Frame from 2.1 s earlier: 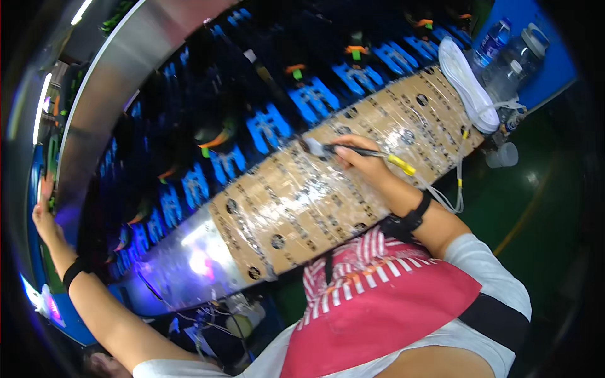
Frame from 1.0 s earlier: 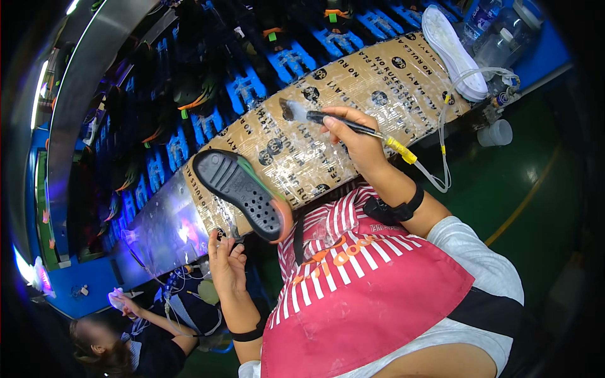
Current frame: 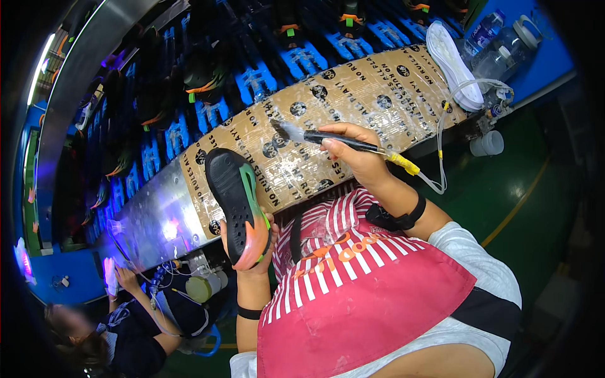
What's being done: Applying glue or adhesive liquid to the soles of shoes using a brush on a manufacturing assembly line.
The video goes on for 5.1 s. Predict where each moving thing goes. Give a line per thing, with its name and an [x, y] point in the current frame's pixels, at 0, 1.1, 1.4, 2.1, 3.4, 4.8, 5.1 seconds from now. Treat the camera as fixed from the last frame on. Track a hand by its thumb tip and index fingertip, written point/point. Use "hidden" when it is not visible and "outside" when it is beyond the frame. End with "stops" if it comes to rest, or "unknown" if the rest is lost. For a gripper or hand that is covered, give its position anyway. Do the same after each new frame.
glue brush with black and yellow handle: [344, 143] [298, 185] [277, 229] [286, 226] [289, 234] [300, 242] [301, 237]
black shoe sole with orange and green trim: [238, 208] [248, 181] [249, 172] [235, 183] [178, 194] [255, 169] [272, 177]
left hand: [221, 222]/[252, 203] [240, 196]/[272, 172] [248, 200]/[277, 178] [231, 215]/[264, 189] [184, 221]/[204, 179] [217, 197]/[240, 183] [235, 194]/[255, 186]
right hand: [327, 143]/[321, 131] [273, 185]/[266, 162] [261, 211]/[251, 196] [263, 222]/[255, 207] [272, 260]/[256, 249] [281, 250]/[266, 246] [280, 248]/[264, 243]

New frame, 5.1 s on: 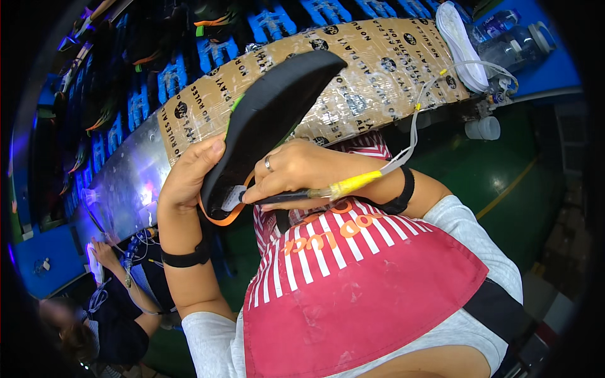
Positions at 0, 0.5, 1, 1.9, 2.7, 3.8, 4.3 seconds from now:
glue brush with black and yellow handle: [295, 196] [295, 198] [309, 156] [293, 80] [251, 128] [259, 165] [262, 178]
black shoe sole with orange and green trim: [262, 128] [262, 138] [150, 125] [227, 133] [229, 138] [185, 122] [145, 140]
left hand: [219, 145]/[241, 137] [224, 145]/[244, 141] [149, 159]/[163, 125] [197, 169]/[242, 127] [206, 174]/[235, 147] [169, 182]/[204, 111] [144, 195]/[172, 112]
right hand: [270, 208]/[252, 203] [277, 213]/[257, 209] [285, 185]/[267, 170] [248, 79]/[247, 70] [225, 115]/[229, 100] [228, 178]/[217, 159] [236, 205]/[219, 186]

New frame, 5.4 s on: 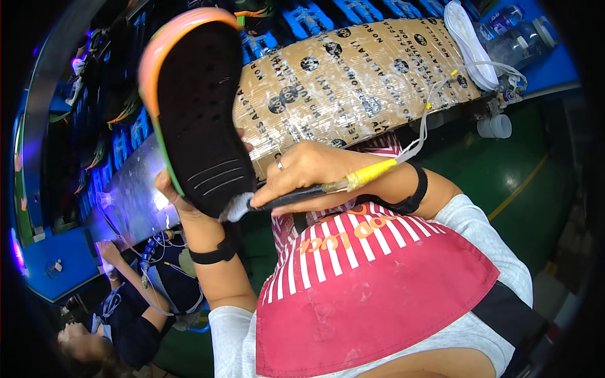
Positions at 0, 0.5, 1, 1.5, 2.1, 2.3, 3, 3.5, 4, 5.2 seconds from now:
glue brush with black and yellow handle: [301, 196] [315, 208] [326, 203] [319, 200] [315, 171] [312, 134] [308, 162] [333, 122] [334, 110] [339, 100]
black shoe sole with orange and green trim: [199, 118] [274, 144] [269, 164] [257, 170] [245, 156] [260, 152] [246, 149] [210, 145] [96, 169] hidden
left hand: [156, 175]/[208, 119] [222, 142]/[249, 130] [235, 143]/[252, 147] [222, 152]/[239, 153] [204, 157]/[235, 146] [218, 163]/[250, 146] [208, 160]/[244, 138] [178, 218]/[167, 185] [85, 245]/[66, 233] unknown
right hand: [284, 216]/[265, 209] [297, 219]/[280, 215] [311, 215]/[289, 214] [308, 199]/[285, 202] [292, 196]/[275, 180] [286, 162]/[276, 148] [284, 161]/[270, 149] [309, 132]/[299, 115] [310, 121]/[301, 104] [312, 107]/[307, 90]

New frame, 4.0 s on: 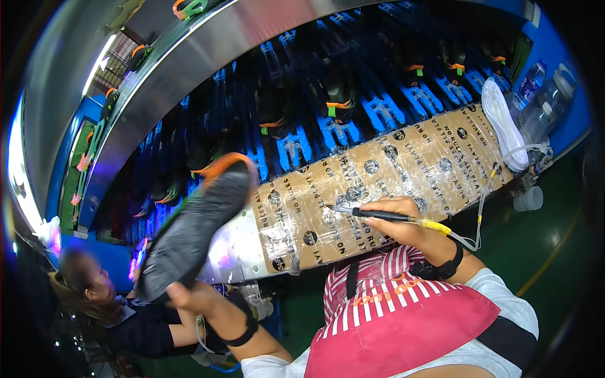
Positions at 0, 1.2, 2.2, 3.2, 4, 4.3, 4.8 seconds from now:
glue brush with black and yellow handle: [388, 215] [392, 209] [384, 202] [442, 204] [449, 218] [450, 223] [408, 254]
black shoe sole with orange and green trim: [194, 230] [119, 86] [122, 72] [122, 72] hidden hidden hidden
black shoe sole with orange and green trim: hidden hidden hidden [280, 247] [344, 240] [350, 236] [349, 232]
left hand: [168, 281]/[142, 262] [108, 115]/[102, 125] [81, 158]/[79, 160] [235, 289]/[222, 263] [305, 262]/[343, 253] [317, 254]/[359, 245] [336, 253]/[364, 239]
right hand: [369, 223]/[363, 208] [371, 215]/[369, 199] [362, 203]/[362, 190] [426, 202]/[421, 189] [433, 217]/[429, 201] [435, 224]/[430, 208] [391, 236]/[396, 222]

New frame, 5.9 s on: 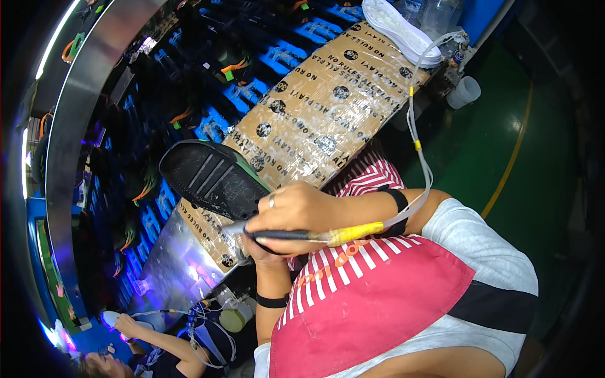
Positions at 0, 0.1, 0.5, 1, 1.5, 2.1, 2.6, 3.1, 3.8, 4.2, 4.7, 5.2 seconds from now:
glue brush with black and yellow handle: [293, 234] [286, 224] [290, 232] [296, 229] [302, 236] [302, 229] [308, 235] [315, 235] [308, 232] [317, 226] [311, 165] [296, 175]
black shoe sole with orange and green trim: [232, 191] [226, 196] [197, 200] [179, 208] [175, 203] [232, 173] [261, 179] [261, 184] [269, 185] [250, 184] [218, 215] [246, 214]
left hand: [237, 222]/[264, 199] [229, 222]/[251, 202] [213, 225]/[227, 194] [189, 235]/[204, 196] [191, 241]/[209, 198] [206, 217]/[220, 188] [226, 207]/[239, 191] [229, 207]/[240, 192] [239, 207]/[248, 192] [223, 206]/[235, 191] [187, 243]/[203, 210] [228, 235]/[249, 203]
right hand: [268, 238]/[254, 226] [264, 220]/[252, 208] [268, 241]/[252, 231] [283, 258]/[262, 251] [284, 253]/[265, 248] [285, 243]/[266, 240] [288, 250]/[273, 249] [307, 242]/[287, 248] [293, 244]/[279, 243] [303, 244]/[291, 242] [298, 181]/[282, 166] [267, 194]/[256, 184]

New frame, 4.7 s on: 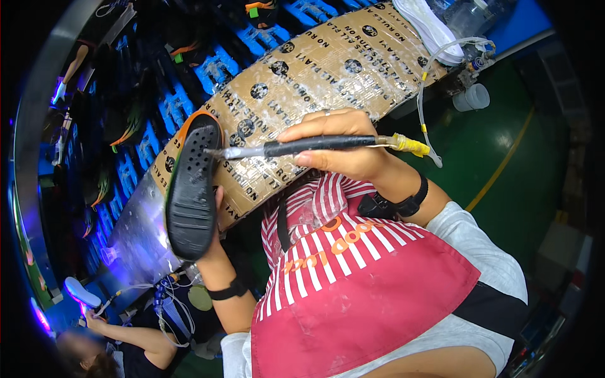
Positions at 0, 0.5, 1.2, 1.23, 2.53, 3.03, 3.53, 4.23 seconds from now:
glue brush with black and yellow handle: [320, 144] [300, 153] [258, 162] [259, 158] [261, 221] [271, 221] [281, 229] [299, 238]
black shoe sole with orange and green trim: [193, 186] [225, 188] [229, 175] [229, 175] hidden [142, 193] [138, 181] [244, 168]
left hand: [156, 218]/[176, 179] [203, 211]/[230, 174] [214, 201]/[240, 166] [214, 201]/[240, 166] unknown
right hand: [300, 160]/[283, 139] [261, 172]/[247, 157] [210, 176]/[201, 158] [213, 167]/[206, 148] [231, 235]/[212, 221] [248, 250]/[225, 238] [265, 250]/[246, 242] [283, 246]/[265, 246]

